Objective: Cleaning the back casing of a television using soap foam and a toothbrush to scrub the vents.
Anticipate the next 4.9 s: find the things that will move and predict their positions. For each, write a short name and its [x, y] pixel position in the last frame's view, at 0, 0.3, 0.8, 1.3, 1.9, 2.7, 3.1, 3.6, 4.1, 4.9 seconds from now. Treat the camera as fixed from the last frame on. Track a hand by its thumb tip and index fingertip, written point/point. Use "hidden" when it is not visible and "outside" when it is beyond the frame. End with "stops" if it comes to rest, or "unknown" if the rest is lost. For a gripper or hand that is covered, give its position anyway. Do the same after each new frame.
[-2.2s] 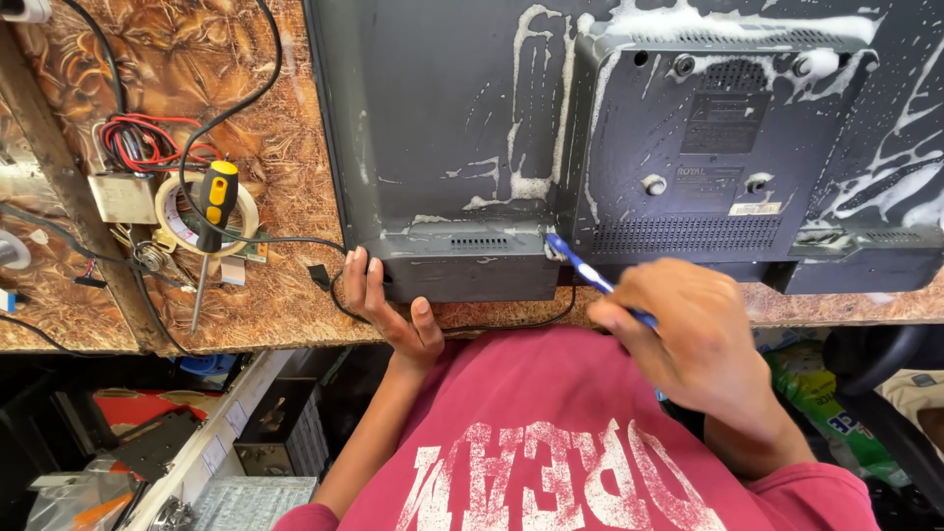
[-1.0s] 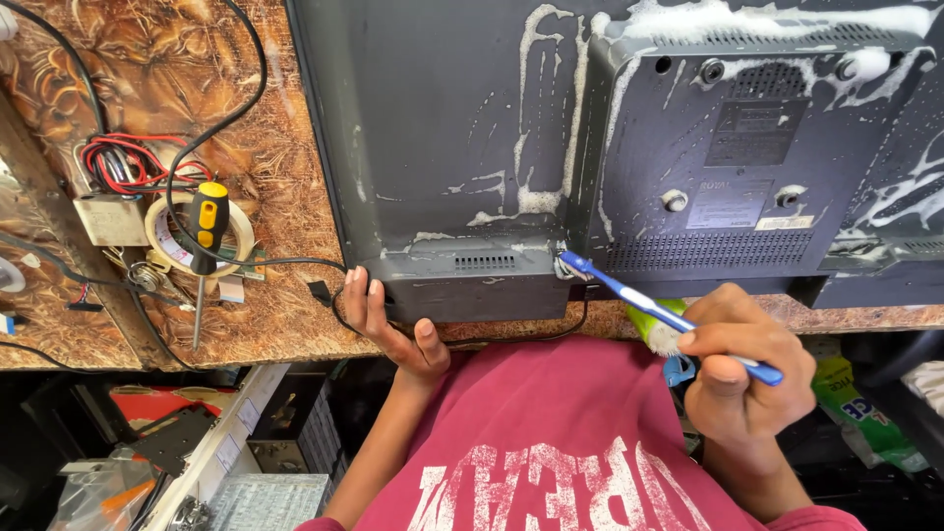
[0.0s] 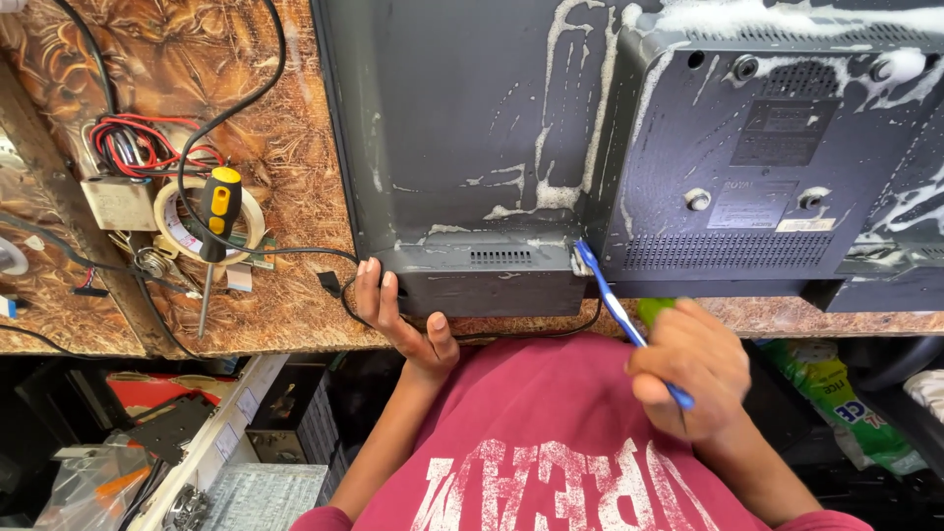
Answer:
blue and white toothbrush: [622, 317] [624, 308] [629, 307] [616, 297] [612, 311] [612, 305] [626, 325] [663, 312] [596, 332] [575, 306]
right hand: [650, 391]/[636, 366] [647, 390]/[630, 366] [655, 385]/[650, 372] [628, 395]/[634, 373] [635, 403]/[619, 373] [638, 384]/[644, 363] [663, 404]/[670, 384] [718, 389]/[698, 362] [600, 418]/[605, 385] [616, 381]/[604, 362]

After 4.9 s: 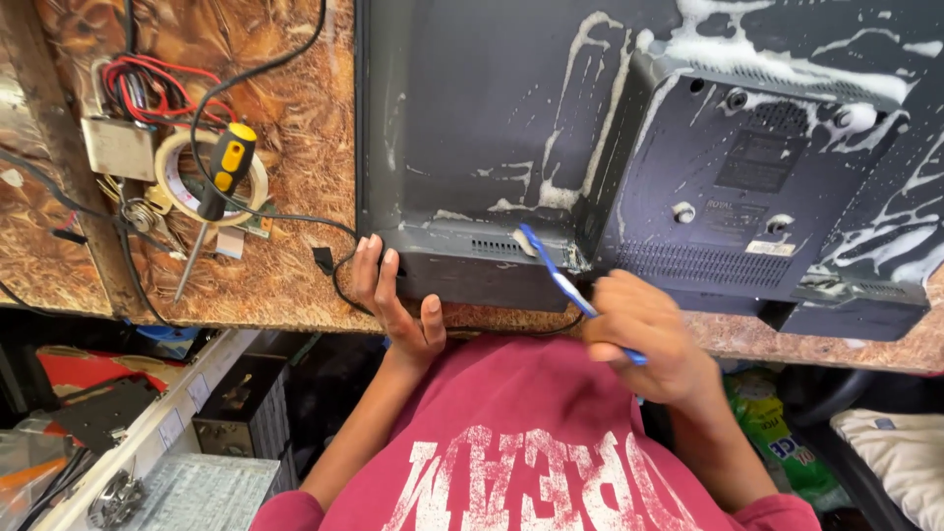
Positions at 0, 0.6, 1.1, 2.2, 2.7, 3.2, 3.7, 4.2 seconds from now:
blue and white toothbrush: [572, 292] [576, 297] [582, 277] [599, 100] [587, 112] [563, 161] [575, 151] [630, 86]
right hand: [608, 360]/[592, 349] [601, 358]/[588, 352] [618, 340]/[617, 333] [623, 84]/[629, 70] [634, 75]/[637, 64] [619, 97]/[625, 107] [616, 103]/[636, 104] [702, 71]/[678, 64]

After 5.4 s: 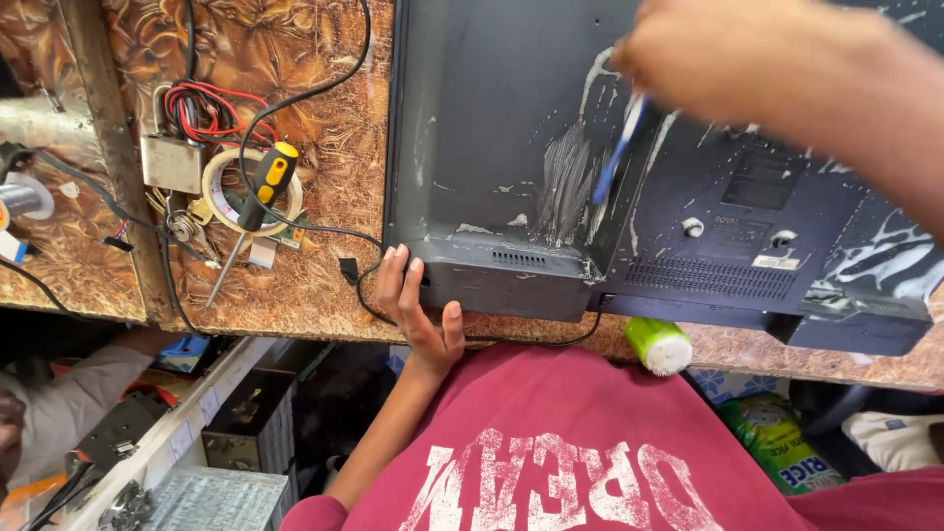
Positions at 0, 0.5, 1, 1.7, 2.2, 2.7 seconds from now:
blue and white toothbrush: [628, 127] [644, 101] [652, 84] [732, 63] [802, 94] [846, 106]
right hand: [665, 87]/[662, 99] [676, 57]/[674, 53] [698, 31]/[699, 43] [799, 50]/[798, 73] [872, 90]/[879, 111] [908, 106]/[897, 125]

